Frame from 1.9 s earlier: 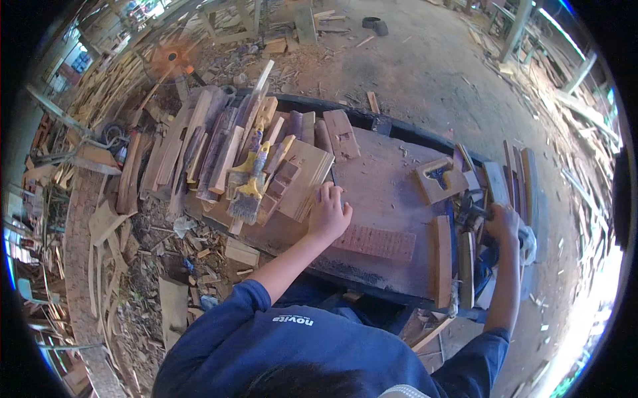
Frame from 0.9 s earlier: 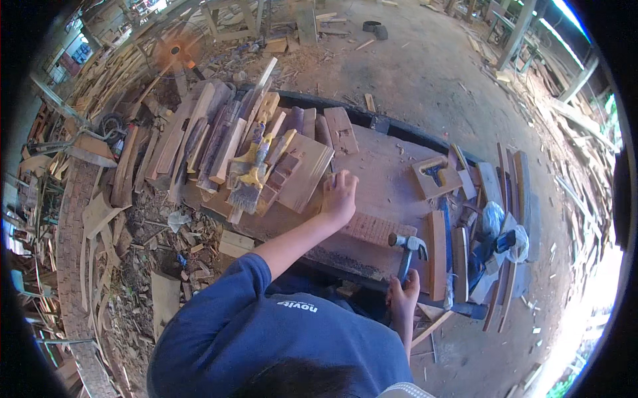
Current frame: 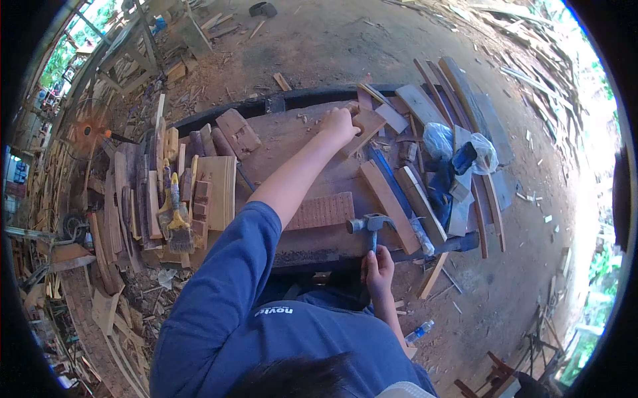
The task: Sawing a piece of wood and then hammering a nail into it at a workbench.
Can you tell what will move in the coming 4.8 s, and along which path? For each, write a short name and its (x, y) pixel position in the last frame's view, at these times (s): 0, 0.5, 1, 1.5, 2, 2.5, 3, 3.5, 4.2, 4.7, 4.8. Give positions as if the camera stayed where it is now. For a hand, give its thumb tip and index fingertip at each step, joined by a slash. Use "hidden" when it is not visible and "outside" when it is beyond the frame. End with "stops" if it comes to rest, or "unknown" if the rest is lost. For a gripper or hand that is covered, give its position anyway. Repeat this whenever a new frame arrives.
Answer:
claw hammer: (373, 237) (374, 237) (378, 236) (380, 233) (376, 234) (373, 235) (372, 233) (372, 234) (383, 233) (389, 212) (388, 211)
left hand: (355, 129)/(348, 118) (358, 131)/(357, 115) (356, 121)/(356, 111) (355, 122)/(352, 116) (352, 120)/(354, 115) (352, 126)/(350, 122) (341, 191)/(339, 189) (343, 195)/(341, 192) (354, 195)/(355, 187) (356, 195)/(355, 192) (357, 196)/(355, 193)
right hand: (371, 251)/(368, 250) (371, 251)/(367, 251) (374, 249)/(370, 251) (377, 247)/(373, 250) (374, 247)/(370, 251) (371, 248)/(367, 251) (369, 249)/(366, 250) (369, 249)/(366, 251) (373, 251)/(375, 245) (386, 232)/(390, 227) (385, 232)/(388, 228)

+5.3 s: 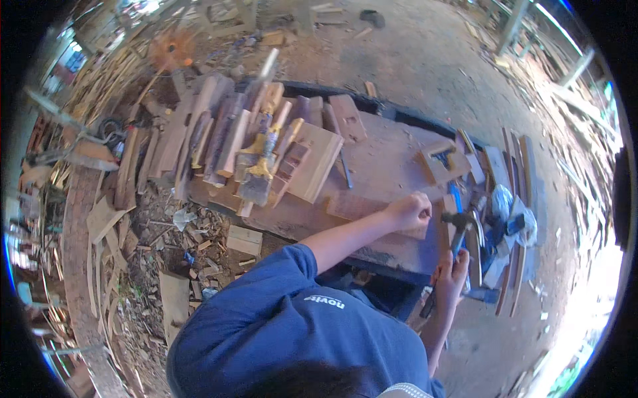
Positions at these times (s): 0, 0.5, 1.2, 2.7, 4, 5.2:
claw hammer: (459, 235) (449, 233) (442, 230) (446, 236) (444, 229) (435, 250)
yellow-handled paintbrush: (259, 169) (259, 169) (259, 169) (257, 142) (262, 149) (262, 149)
left hand: (426, 218)/(425, 215) (424, 218)/(424, 214) (424, 217)/(423, 213) (261, 132)/(255, 119) (424, 217)/(422, 213) (425, 219)/(426, 211)
right hand: (448, 252)/(448, 252) (442, 249)/(446, 247) (436, 246)/(444, 241) (438, 253)/(443, 250) (432, 244)/(439, 241) (418, 261)/(422, 258)

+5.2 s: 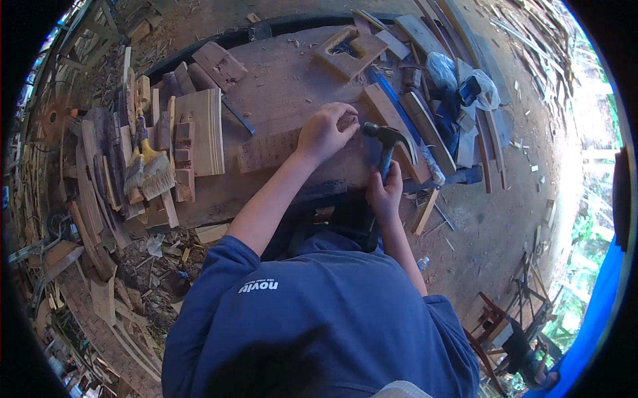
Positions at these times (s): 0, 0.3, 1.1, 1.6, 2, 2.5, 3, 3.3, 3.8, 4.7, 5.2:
claw hammer: (387, 150) (383, 151) (383, 153) (377, 154) (374, 155) (376, 154) (378, 153) (379, 151) (382, 149) (387, 142) (366, 133)
small metal nail: hidden hidden hidden hidden hidden (342, 44) (341, 49) (338, 104) (342, 115) (345, 120) (345, 125)
left hand: (356, 123)/(352, 114) (354, 123)/(351, 119) (340, 90)/(340, 88) (350, 53)/(344, 48) (336, 43)/(336, 37) (340, 41)/(341, 38) (337, 47)/(341, 42) (332, 99)/(338, 95) (338, 115)/(339, 113) (342, 120)/(337, 104) (343, 124)/(336, 99)
right hand: (373, 169)/(376, 164) (369, 171)/(374, 165) (368, 172)/(372, 165) (364, 175)/(368, 167) (361, 176)/(366, 167) (361, 174)/(367, 168) (363, 172)/(368, 166) (366, 170)/(371, 164) (367, 168)/(372, 163) (377, 159)/(377, 155) (364, 153)/(373, 141)

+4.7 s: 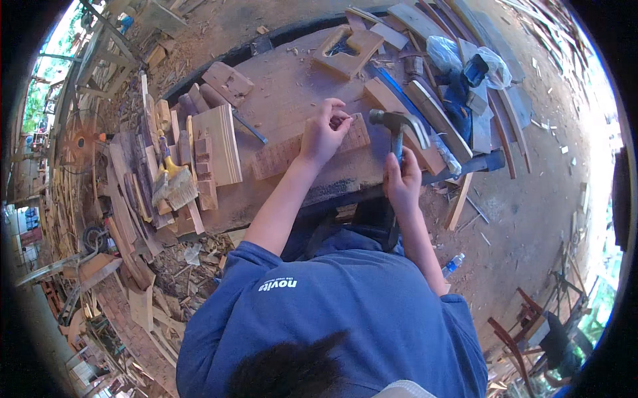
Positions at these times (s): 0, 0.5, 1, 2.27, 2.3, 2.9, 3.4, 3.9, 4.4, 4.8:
claw hammer: (397, 135) (370, 129) (371, 121) (408, 136) (408, 137) (400, 137) stops
small metal nail: hidden hidden hidden hidden hidden hidden hidden (343, 102) (350, 123) (350, 123)
left hand: (349, 119)/(341, 104) (351, 123)/(339, 99) (355, 122)/(339, 96) (363, 125)/(359, 116) (363, 125)/(359, 116) (340, 89)/(336, 86) (327, 54)/(321, 57) (342, 100)/(344, 95) (347, 123)/(338, 110) (347, 125)/(336, 114)
right hand: (388, 154)/(389, 150) (369, 149)/(379, 136) (368, 143)/(380, 130) (401, 155)/(399, 154) (402, 156)/(400, 155) (393, 155)/(392, 152) stops

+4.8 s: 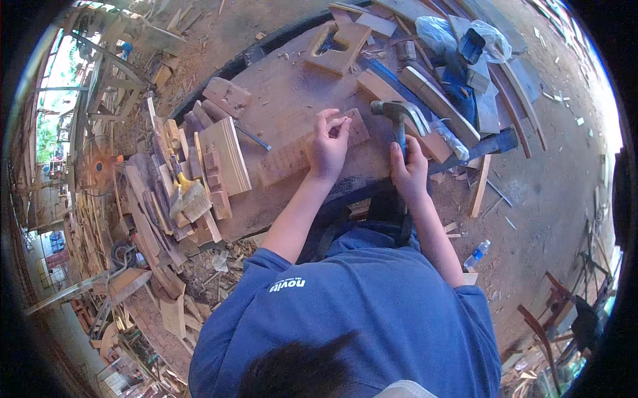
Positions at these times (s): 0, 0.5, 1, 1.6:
claw hammer: (399, 125) (400, 125) (399, 125) (373, 128)
right hand: (393, 145)/(395, 142) (393, 144)/(396, 141) (393, 145)/(396, 140) (373, 148)/(382, 136)

